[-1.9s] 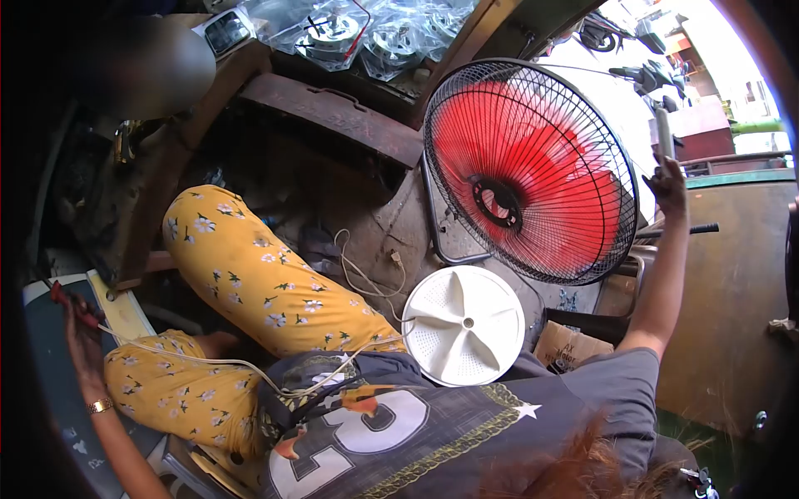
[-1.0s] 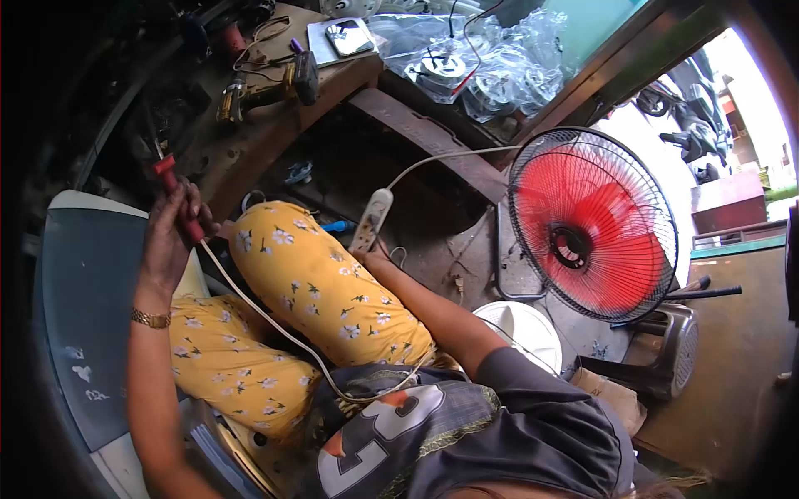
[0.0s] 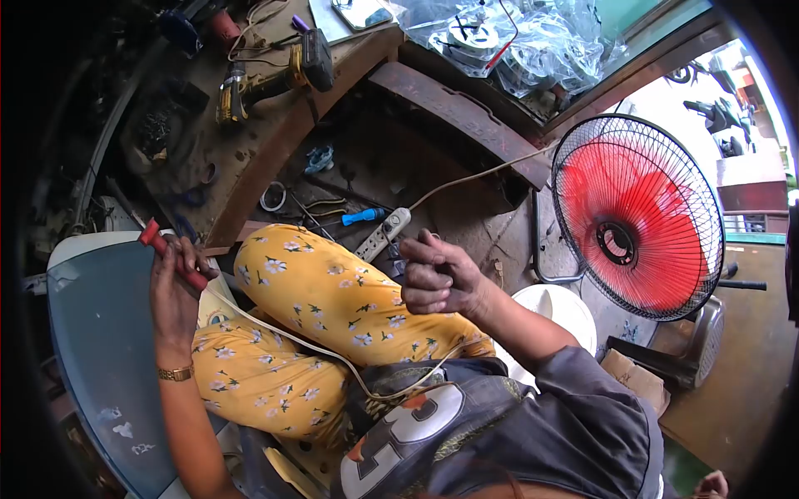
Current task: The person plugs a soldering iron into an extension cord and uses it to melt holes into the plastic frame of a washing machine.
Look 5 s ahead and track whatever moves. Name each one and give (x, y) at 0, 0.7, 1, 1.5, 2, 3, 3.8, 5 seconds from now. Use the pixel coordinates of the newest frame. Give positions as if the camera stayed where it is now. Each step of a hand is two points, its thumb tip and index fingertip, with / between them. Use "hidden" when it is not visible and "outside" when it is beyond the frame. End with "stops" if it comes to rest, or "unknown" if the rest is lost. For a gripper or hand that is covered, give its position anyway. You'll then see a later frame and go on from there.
red-handled soldering iron with cord: (155, 238) (146, 260) (147, 261) (155, 250) (150, 252) hidden hidden hidden
white power strip: (382, 235) (382, 235) (380, 237) (398, 212) (397, 216) (393, 215) (393, 215) (382, 220)
left hand: (168, 241)/(179, 246) (158, 265)/(169, 268) (159, 264)/(169, 266) (168, 262)/(177, 256) (164, 263)/(174, 254) (57, 169)/(68, 145) unknown
right hand: (425, 225)/(445, 260) (414, 219)/(394, 202) (402, 234)/(386, 214) (430, 204)/(421, 190) (419, 211)/(416, 208) (400, 143)/(379, 115) (347, 203)/(326, 185) (378, 206)/(376, 201)

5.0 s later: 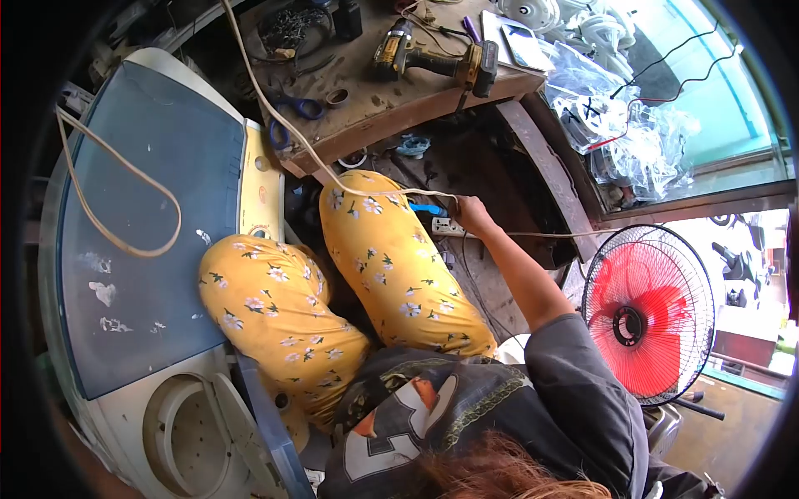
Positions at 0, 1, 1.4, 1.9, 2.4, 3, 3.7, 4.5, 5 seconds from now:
white power strip: (449, 227) (450, 228) (447, 227) (460, 229) (475, 203) stops
right hand: (453, 213)/(453, 209) (457, 219)/(461, 207) (455, 219)/(452, 219) (451, 226)/(449, 223) (496, 179)/(502, 160) (734, 405)/(753, 371) outside unknown

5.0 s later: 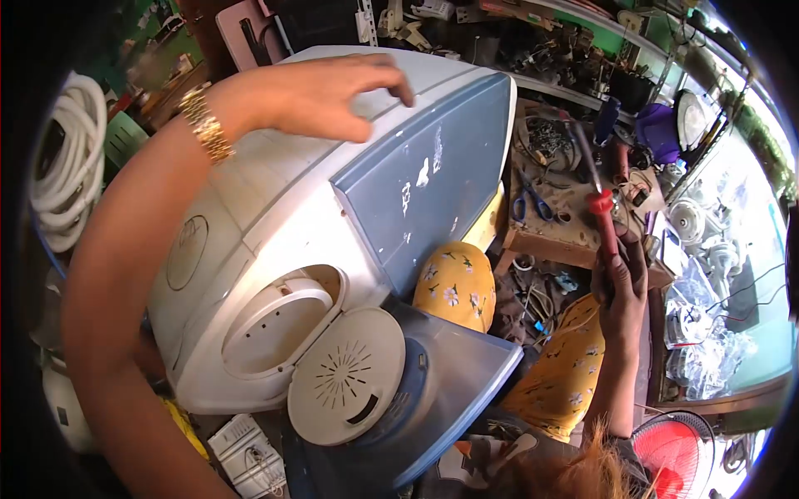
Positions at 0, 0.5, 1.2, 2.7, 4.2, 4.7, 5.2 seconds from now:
red-handled soldering iron with cord: (602, 208) (663, 201) (474, 264) (413, 253) (408, 253) (408, 253) hidden
large translucent blue washer lid: (431, 181) (497, 201) (510, 240) stops
left hand: (365, 137)/(403, 99) (434, 287)/(481, 199) (321, 88)/(331, 82) (344, 137)/(357, 120) (361, 152)/(373, 130) (363, 145)/(381, 124) (425, 264)/(426, 251)
right hand: (617, 251)/(611, 230) (657, 250)/(649, 223) (513, 295)/(504, 270) (452, 277)/(444, 258) (440, 271)/(430, 259) (443, 270)/(430, 263) (450, 271)/(451, 247)

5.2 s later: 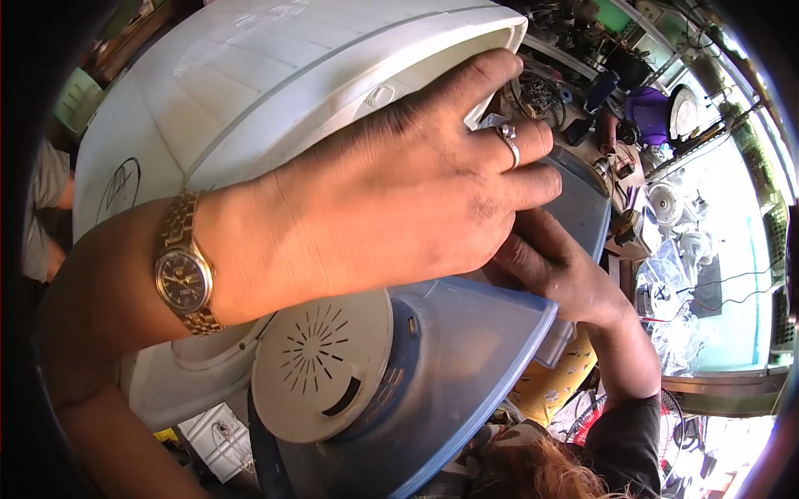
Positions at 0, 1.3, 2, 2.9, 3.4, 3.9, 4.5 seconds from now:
red-handled soldering iron with cord: hidden (499, 254) (508, 249) (488, 242) (460, 199) (455, 198) (458, 191)
left hand: (462, 222)/(463, 205) (435, 232)/(435, 221) (434, 219)/(428, 217) (458, 215)/(464, 207) (455, 208)/(463, 204) (450, 206)/(457, 202) (459, 205)/(463, 201)
right hand: (489, 233)/(476, 200) (530, 256)/(496, 220) (571, 116)/(558, 114) (618, 192)/(616, 188) (610, 192)/(610, 188) stops

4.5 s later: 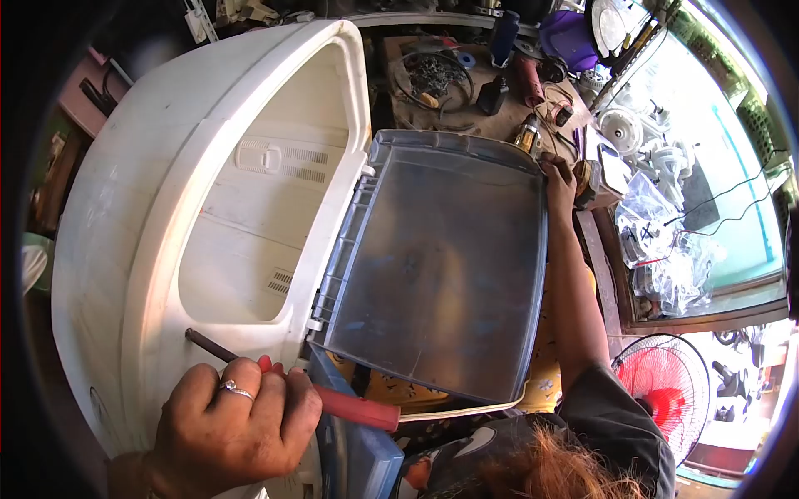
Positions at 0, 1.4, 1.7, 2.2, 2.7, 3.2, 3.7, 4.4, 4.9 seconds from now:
red-handled soldering iron with cord: (272, 369) (212, 354) (209, 350) (205, 350) (199, 355) (199, 357) (203, 353) (348, 425) (276, 372)
left hand: (279, 382)/(279, 380) (276, 400)/(258, 424) (280, 401)/(260, 413) (279, 401)/(263, 404) (278, 394)/(261, 415) (279, 394)/(260, 415) (283, 395)/(269, 404) (277, 396)/(270, 388) (83, 257)/(88, 238)
right hand: (545, 161)/(543, 156) (336, 413)/(328, 350) (348, 415)/(332, 350) (354, 456)/(328, 254) (558, 93)/outside (558, 129)/(573, 40) (682, 373)/(655, 61) (340, 415)/(316, 357) (331, 417)/(309, 362)

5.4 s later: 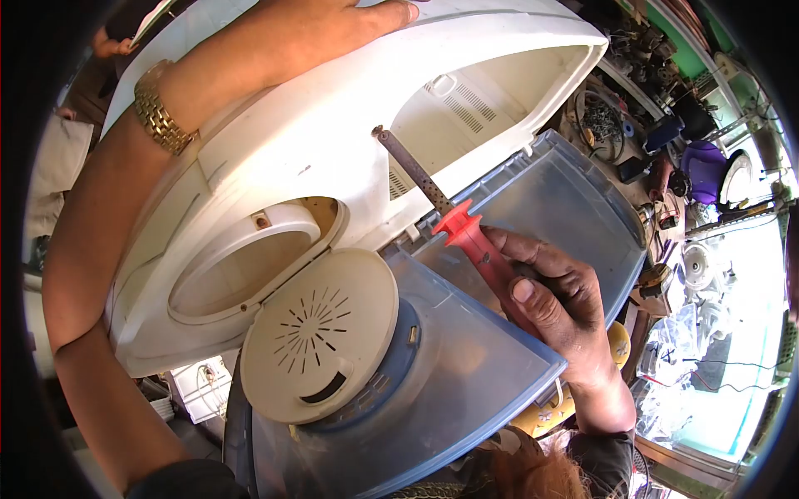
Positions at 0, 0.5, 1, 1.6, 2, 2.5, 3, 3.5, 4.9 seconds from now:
red-handled soldering iron with cord: (461, 227) (461, 226) (461, 226) (460, 227) (461, 226) (460, 226) (459, 226) (400, 148) (513, 267)
left hand: (409, 18)/(413, 1) (407, 13)/outside (413, 18)/(419, 0) (414, 20)/(421, 2) (414, 21)/(421, 2) (407, 17)/(413, 2) (410, 15)/outside (455, 259)/(466, 240) (468, 253)/(466, 248)
right hand: (515, 288)/(486, 241) (516, 286)/(487, 238) (510, 282)/(486, 239) (512, 285)/(486, 236) (511, 283)/(485, 238) (513, 280)/(486, 234) (514, 285)/(487, 237) (512, 282)/(526, 236) (624, 211)/(620, 248)

